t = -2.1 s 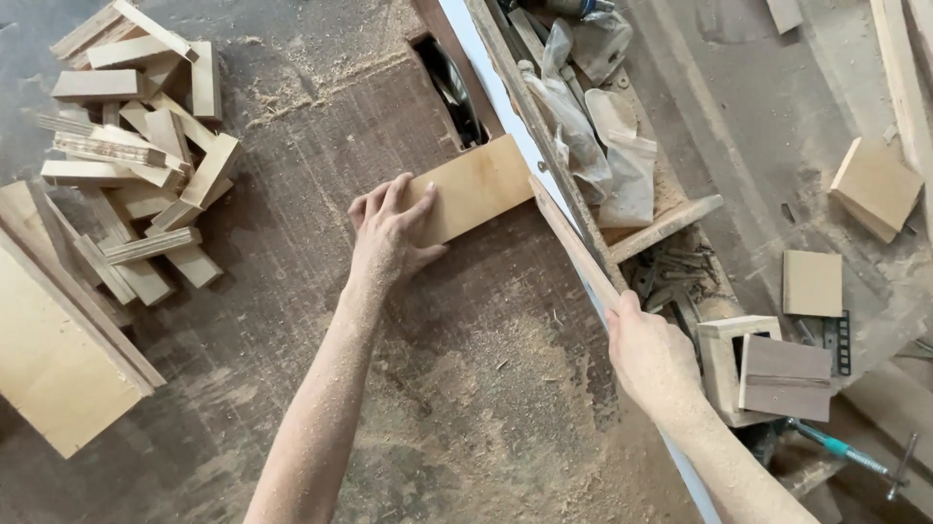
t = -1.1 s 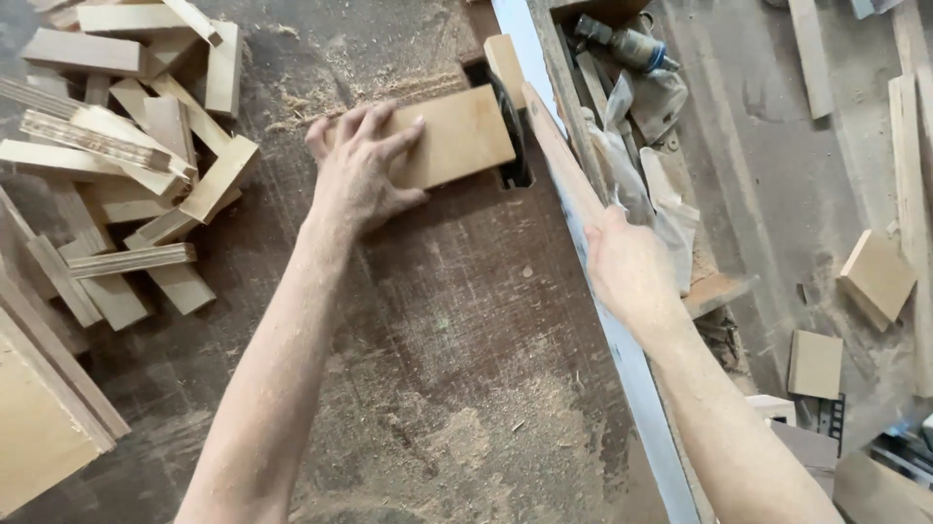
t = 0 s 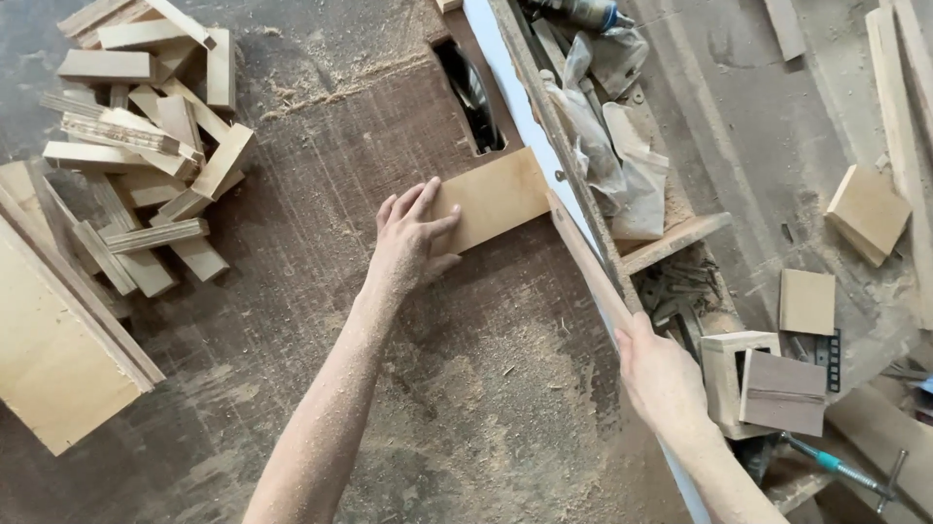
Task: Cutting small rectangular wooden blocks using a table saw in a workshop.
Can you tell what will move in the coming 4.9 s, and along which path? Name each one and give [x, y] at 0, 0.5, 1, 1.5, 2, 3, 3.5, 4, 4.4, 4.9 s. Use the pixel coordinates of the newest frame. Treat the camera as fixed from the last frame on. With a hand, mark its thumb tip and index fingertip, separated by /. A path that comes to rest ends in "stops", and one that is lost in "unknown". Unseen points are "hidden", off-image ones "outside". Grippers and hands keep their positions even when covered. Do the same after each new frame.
long wooden push stick: [592, 265] [565, 202] [531, 137] [565, 76] [598, 275] [524, 112] [586, 134] [590, 263] [563, 204] [522, 110]
short tan plywood board: [481, 202] [457, 142] [423, 105] [495, 213] [496, 206] [432, 112] [497, 206] [491, 192] [466, 138] [433, 109]
left hand: [456, 263]/[458, 215] [426, 205]/[434, 159] [399, 166]/[404, 119] [465, 269]/[464, 230] [467, 264]/[469, 227] [412, 176]/[412, 135] [483, 259]/[475, 231] [477, 243]/[476, 216] [455, 189]/[453, 160] [427, 164]/[423, 134]
right hand: [621, 334]/[636, 335] [592, 265]/[614, 275] [559, 189]/[579, 196] [601, 176]/[617, 193] [625, 344]/[643, 349] [551, 170]/[568, 175] [608, 218]/[629, 229] [617, 329]/[637, 331] [591, 267]/[612, 278] [549, 171]/[569, 175]

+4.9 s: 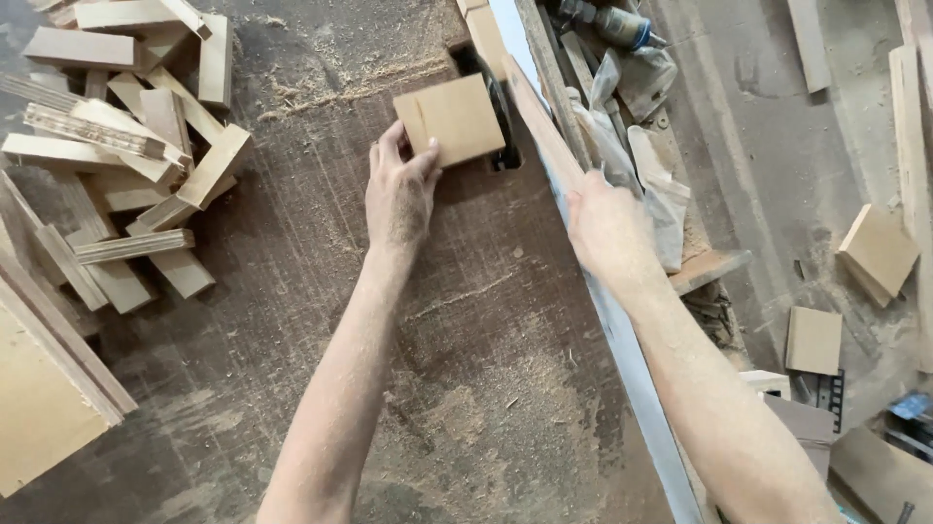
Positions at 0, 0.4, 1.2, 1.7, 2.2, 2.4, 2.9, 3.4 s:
long wooden push stick: [545, 131] [594, 119] [592, 260] [557, 168] [576, 75] [635, 300] [596, 273] [574, 210]
short tan plywood board: [449, 122] [528, 247] [501, 175] [463, 103] [521, 241] [539, 240] [518, 184] [495, 125]
left hand: [438, 180]/[437, 149] [512, 291]/[508, 273] [490, 220]/[486, 213] [459, 141]/[455, 142] [514, 285]/[510, 279] [536, 284]/[533, 277] [514, 226]/[513, 226] [492, 164]/[488, 168]
right hand: [570, 198]/[591, 203] [626, 213]/[639, 228] [621, 327]/[639, 338] [586, 235]/[603, 245] [607, 154]/[615, 166] [656, 376]/[669, 381] [623, 346]/[640, 352] [598, 280]/[616, 288]

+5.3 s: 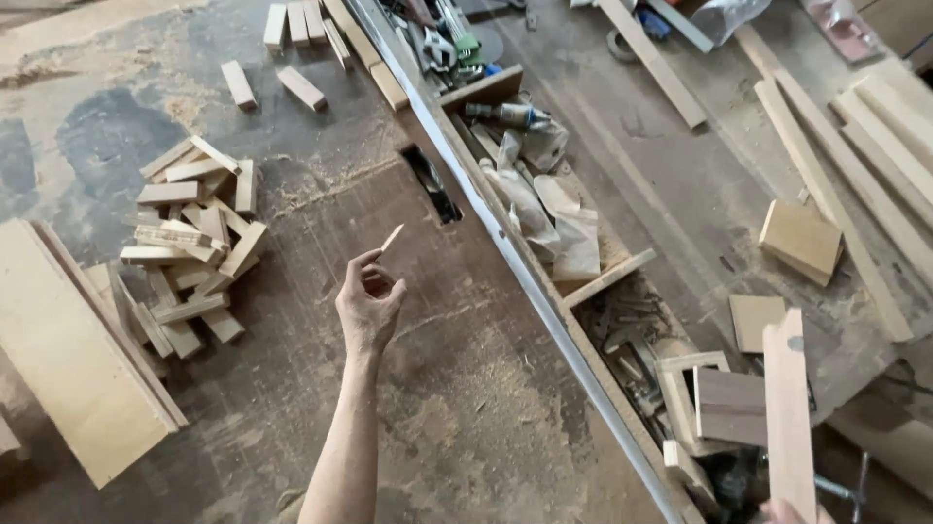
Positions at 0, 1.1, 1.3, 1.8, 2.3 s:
long wooden push stick: hidden [700, 434] [631, 432] [555, 336] [510, 272]
short tan plywood board: hidden [519, 305] [522, 303] [493, 272] [455, 217]
left hand: [398, 283]/[377, 251] [505, 348]/[486, 315] [521, 345]/[498, 315] [502, 304]/[490, 285] [465, 251]/[455, 249]

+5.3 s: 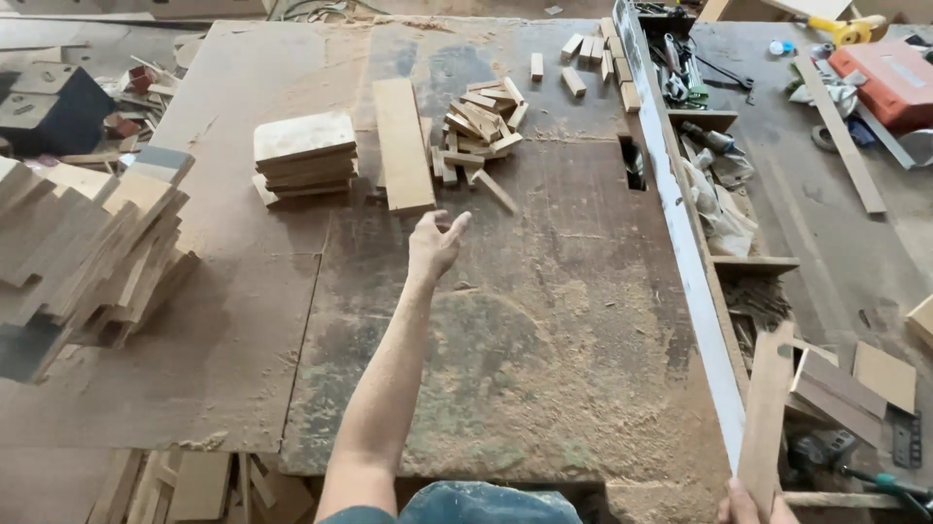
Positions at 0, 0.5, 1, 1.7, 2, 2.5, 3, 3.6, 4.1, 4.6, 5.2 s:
long wooden push stick: hidden hidden [669, 391] [815, 497] [799, 438] [707, 323] [693, 254] [677, 204] [670, 178] [668, 123] [695, 265]
short tan plywood board: [496, 191] [479, 156] stops
long pale plywood board: [402, 144] [394, 129] [454, 303] [567, 270] [582, 264] [587, 260] [580, 215] [572, 178] [566, 158] [560, 195] [589, 215]
left hand: [468, 213]/[447, 215] [431, 193]/[390, 173] [363, 344]/[404, 344] [499, 274]/[475, 274] [512, 272]/[496, 269] [600, 285]/[607, 243] [589, 238]/[599, 207] [583, 197]/[593, 169] [581, 174]/[591, 146] [564, 217]/[581, 185] [600, 237]/[609, 206]

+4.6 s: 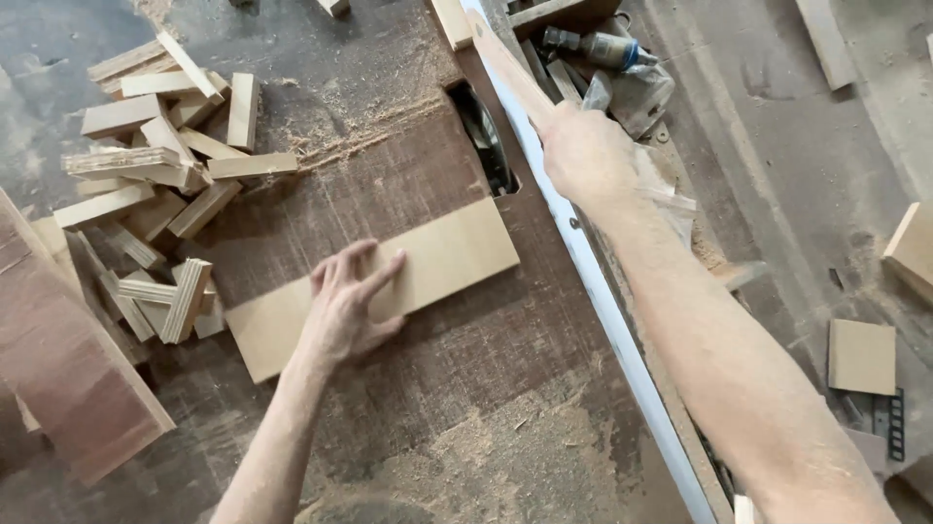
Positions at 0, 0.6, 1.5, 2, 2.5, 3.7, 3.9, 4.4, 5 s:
long wooden push stick: [512, 73] [622, 352] [576, 257] [557, 212] [520, 130] [601, 302] [587, 275] [564, 223] [522, 130]
long pale plywood board: [375, 288] [437, 300] [401, 221] [380, 178] [369, 247] [434, 258] [423, 233] [398, 185] [406, 289]
left hand: [397, 326]/[402, 257] [468, 331]/[462, 275] [430, 257]/[429, 204] [411, 212]/[411, 155] [392, 282]/[396, 218] [454, 295]/[447, 247] [444, 271]/[436, 221] [421, 222]/[415, 171] [404, 335]/[419, 277]
right hand: [551, 135]/[569, 139] [657, 438]/[674, 439] [602, 334]/[621, 341] [581, 283]/[598, 291] [551, 191]/[566, 193] [634, 383]/[649, 386] [620, 352]/[638, 358] [590, 295]/[607, 301] [558, 189]/[571, 191]

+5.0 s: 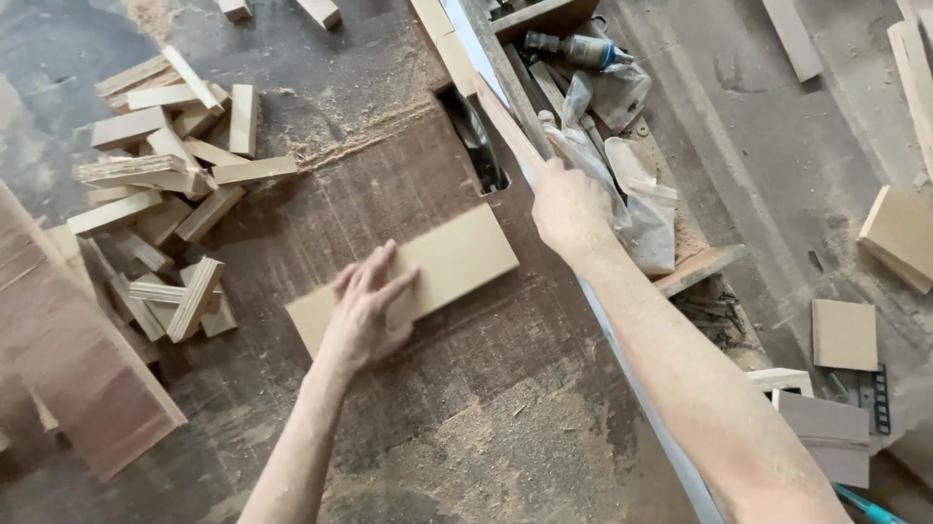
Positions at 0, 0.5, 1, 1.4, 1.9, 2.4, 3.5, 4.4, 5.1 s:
long wooden push stick: [509, 131] [619, 301] [597, 303] [570, 248] [546, 202] [507, 124] [583, 279] [521, 158] [656, 316]
long pale plywood board: [404, 284] [458, 277] [448, 258] [422, 207] [401, 164] [423, 273] [447, 231] [398, 172] [451, 342]
left hand: [404, 328]/[416, 272] [457, 324]/[459, 276] [452, 304]/[452, 256] [424, 253]/[426, 206] [406, 211]/[407, 161] [411, 332]/[421, 275] [439, 284]/[444, 236] [397, 224]/[394, 173] [465, 395]/[432, 318]
right hand: [545, 185]/[557, 186] [665, 379]/[680, 389] [629, 379]/[647, 376] [603, 317]/[619, 317] [575, 267]/[595, 273] [539, 178]/[555, 179] [617, 350]/[632, 351] [554, 215]/[568, 219] [701, 403]/[715, 429]

